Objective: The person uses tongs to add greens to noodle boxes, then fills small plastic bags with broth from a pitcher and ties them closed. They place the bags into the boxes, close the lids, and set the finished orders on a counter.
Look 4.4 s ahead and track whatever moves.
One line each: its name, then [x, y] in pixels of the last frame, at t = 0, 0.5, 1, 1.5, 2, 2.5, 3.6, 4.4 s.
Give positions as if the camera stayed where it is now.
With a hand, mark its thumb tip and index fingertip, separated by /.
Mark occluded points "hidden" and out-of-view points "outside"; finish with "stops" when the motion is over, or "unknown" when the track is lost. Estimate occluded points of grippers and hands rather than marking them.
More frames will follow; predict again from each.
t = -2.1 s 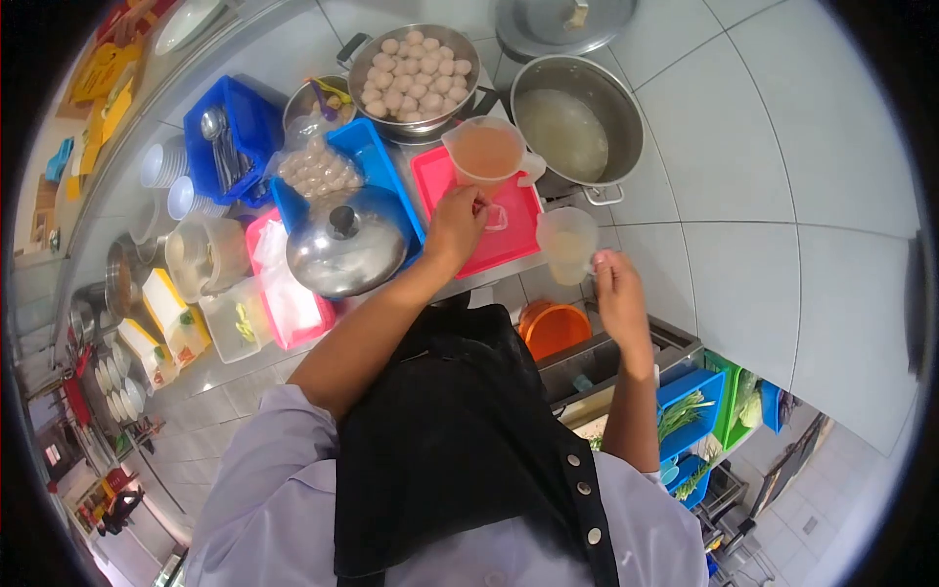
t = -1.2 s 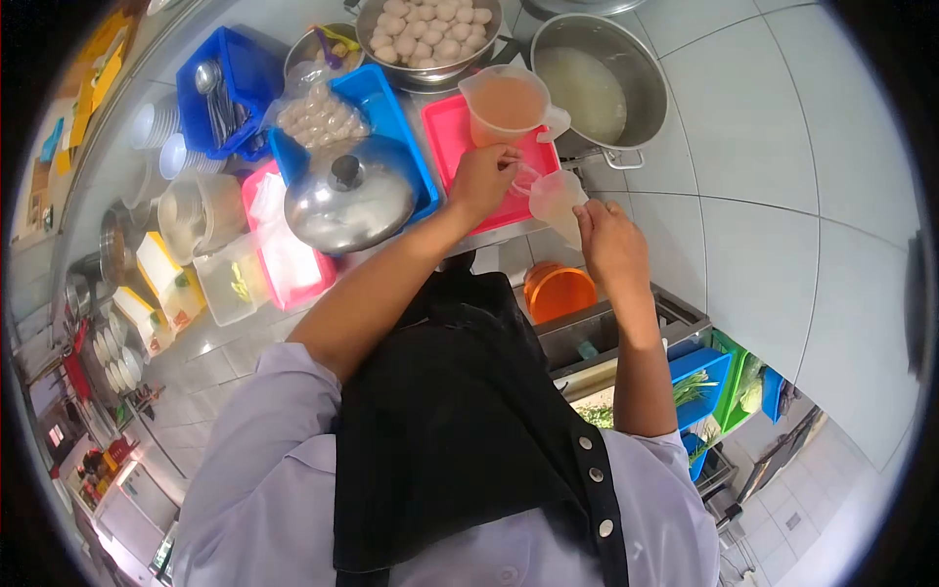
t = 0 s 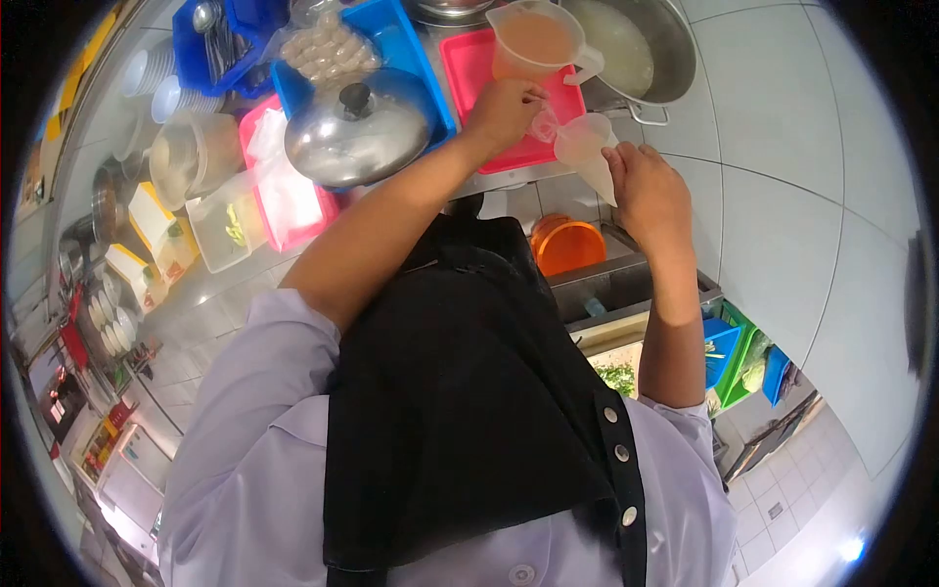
small clear plastic pitcher: [585, 150] [586, 147] [584, 145] [584, 145] [603, 151] [578, 143] [593, 143] [569, 113]
small clear plastic broth bag: [544, 126] [540, 123] [539, 123] [537, 122] [527, 114] [533, 120] [532, 122] [508, 116]
left hand: [544, 104]/[544, 97] [541, 104]/[540, 96] [539, 101]/[539, 95] [538, 102]/[537, 95] [522, 95]/[523, 92] [529, 102]/[530, 96] [527, 101]/[529, 95] [507, 97]/[503, 92]
right hand: [610, 153]/[623, 165] [608, 153]/[622, 164] [607, 151]/[622, 160] [606, 152]/[621, 161] [632, 158]/[628, 169] [599, 143]/[609, 155] [622, 145]/[625, 160] [588, 149]/[585, 144]

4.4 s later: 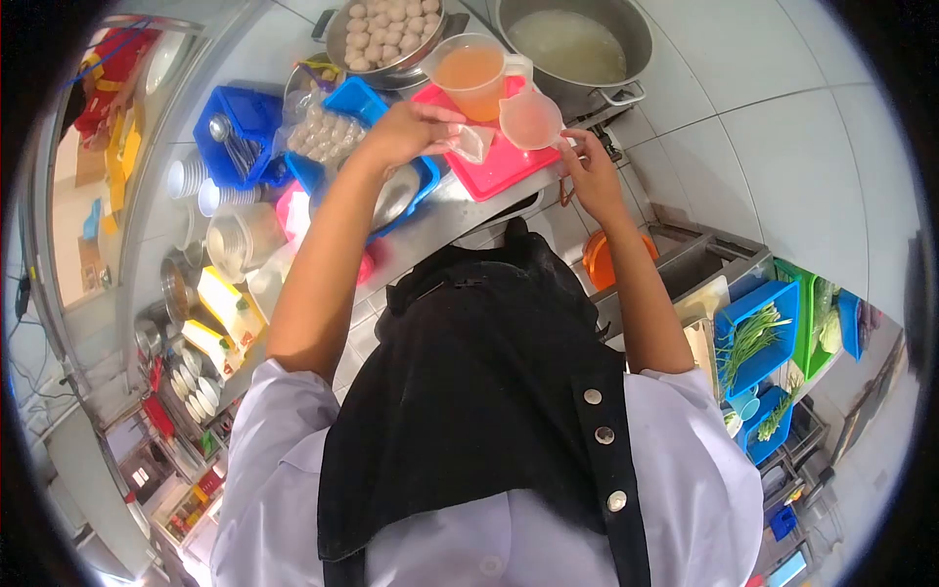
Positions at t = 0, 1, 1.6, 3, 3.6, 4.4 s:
small clear plastic broth bag: [471, 142] [348, 295] [227, 416] [200, 440] [200, 464] [197, 466]
left hand: [460, 127]/[461, 124] [326, 303]/[328, 297] [238, 420]/[211, 400] [203, 446]/[208, 435] [204, 449]/[208, 442] [204, 466]/[203, 459]
right hand: [560, 146]/[559, 143] [347, 289]/[364, 281] [211, 413]/[222, 406] [204, 440]/[187, 439] [197, 487]/[189, 480] [198, 471]/[189, 469]

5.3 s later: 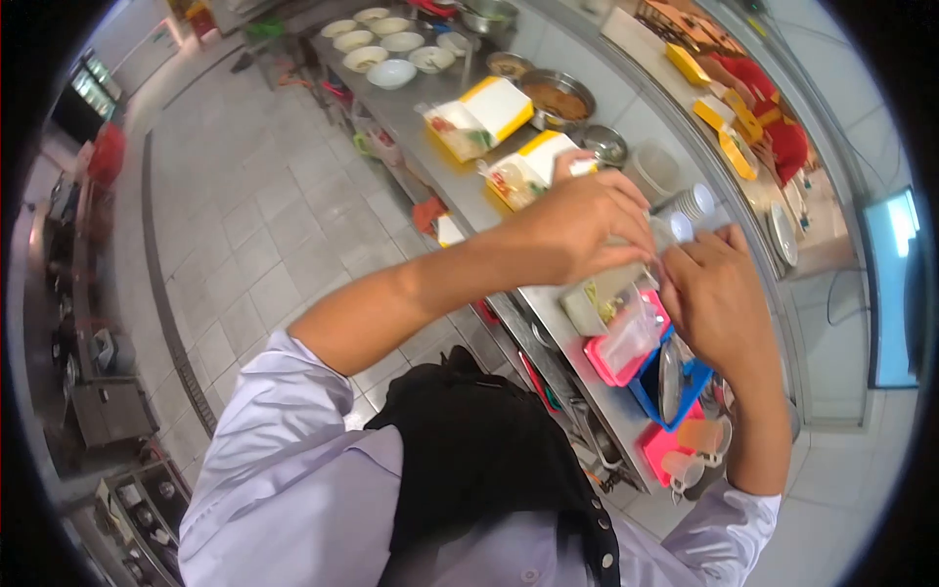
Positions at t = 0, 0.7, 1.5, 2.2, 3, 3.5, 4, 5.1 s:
small clear plastic broth bag: [656, 264] [580, 252] [530, 246] [532, 229] [531, 235] [526, 252] [522, 246] [515, 246]
left hand: [635, 253]/[635, 253] [782, 366]/[775, 360] [521, 224]/[511, 224] [530, 232]/[521, 232] [529, 235]/[526, 234] [524, 244]/[528, 239] [520, 250]/[523, 244] [516, 243]/[518, 239]
right hand: [665, 284]/[677, 277] [786, 306]/[768, 298] [521, 239]/[507, 240] [527, 247]/[532, 239] [528, 244]/[533, 240] [531, 250]/[530, 252] [532, 250]/[534, 242] [524, 246]/[527, 240]

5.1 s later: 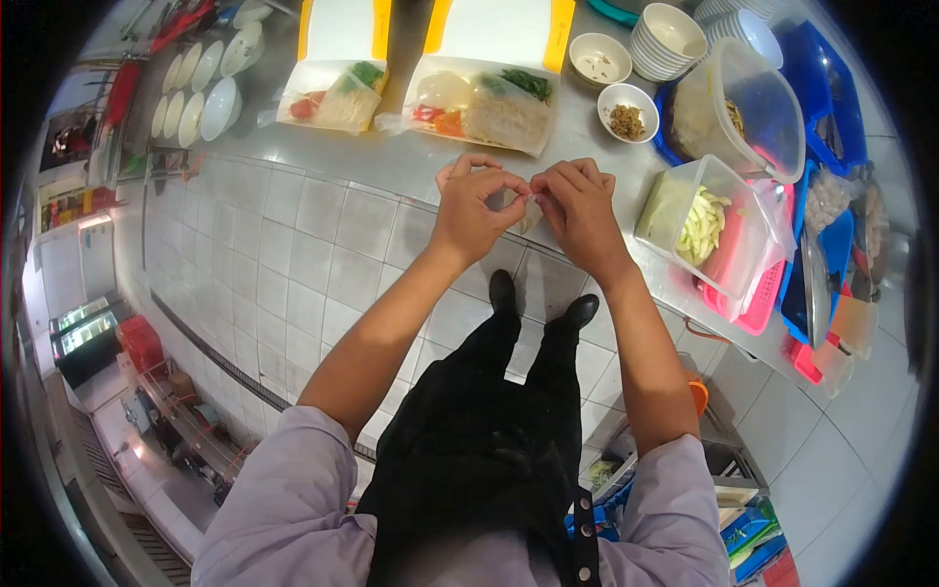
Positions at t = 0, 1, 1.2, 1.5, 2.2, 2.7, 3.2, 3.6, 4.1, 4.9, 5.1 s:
small clear plastic broth bag: [524, 210] [519, 202] [520, 200] [523, 195] [525, 194] [521, 194] [523, 191] [520, 194] [526, 195] stops
right hand: [539, 200]/[537, 190] [530, 193]/[531, 183] [532, 188]/[534, 177] [529, 187]/[531, 180] [533, 194]/[530, 179] [529, 190]/[532, 182] [534, 181]/[539, 173] [532, 179]/[534, 176] [541, 179]/[542, 178] [546, 184]/[550, 181] [544, 186]/[546, 183]

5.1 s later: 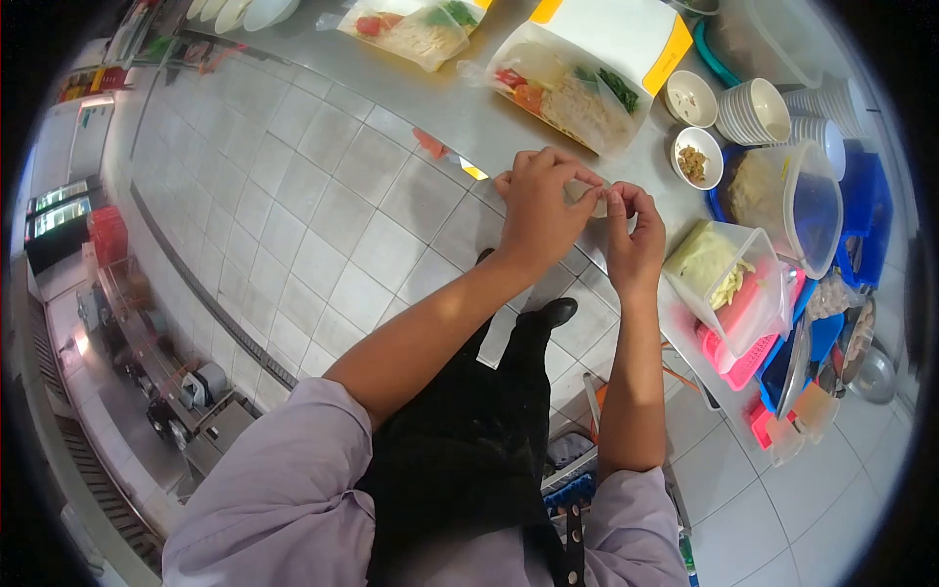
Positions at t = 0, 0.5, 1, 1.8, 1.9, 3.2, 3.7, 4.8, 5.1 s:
small clear plastic broth bag: [590, 200] [609, 208] [606, 205] [607, 205] [608, 205] [609, 202] [609, 204] [620, 207] [619, 209]
left hand: [593, 195]/[591, 187] [606, 209]/[611, 197] [612, 210]/[613, 195] [600, 195]/[607, 188] [601, 194]/[604, 187] [601, 196]/[609, 193] [604, 197]/[609, 188] [618, 208]/[624, 195] [616, 214]/[621, 204]
right hand: [608, 195]/[608, 192] [621, 197]/[620, 196] [621, 195]/[622, 195] [596, 202]/[613, 191] [596, 203]/[612, 193] [601, 203]/[613, 195] [611, 206]/[618, 199] [636, 205]/[638, 201] [630, 212]/[632, 208]

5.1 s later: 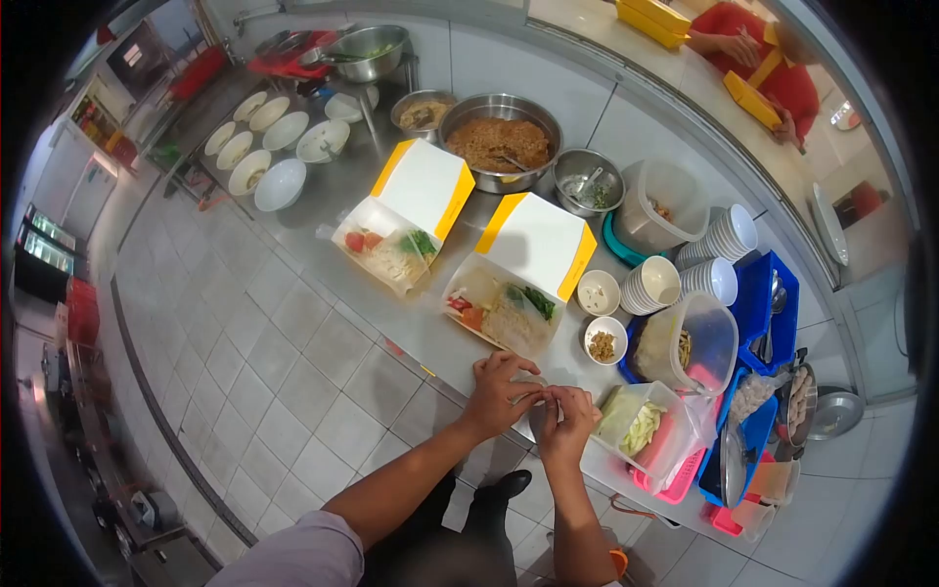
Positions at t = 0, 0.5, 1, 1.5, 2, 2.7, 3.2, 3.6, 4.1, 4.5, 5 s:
small clear plastic broth bag: [540, 396] [532, 393] [534, 391] [538, 391] [537, 396] [546, 385] [550, 390] [512, 386] [377, 222] stops
left hand: [538, 400]/[542, 391] [536, 397]/[537, 389] [540, 396]/[540, 389] [555, 405]/[542, 382] [553, 397]/[546, 383] [546, 395]/[551, 388] [547, 396]/[553, 390] [513, 386]/[521, 379] [374, 210]/[375, 207] [365, 207]/[362, 206] [369, 165]/[379, 174]
right hand: [548, 397]/[549, 393] [546, 394]/[549, 397] [552, 385]/[549, 398] [552, 389]/[549, 400] [555, 389]/[555, 398] [554, 386]/[555, 398] [554, 387]/[550, 400] [532, 390]/[525, 404] [482, 450]/[481, 458] [470, 443]/[474, 445] [565, 308]/[588, 305]

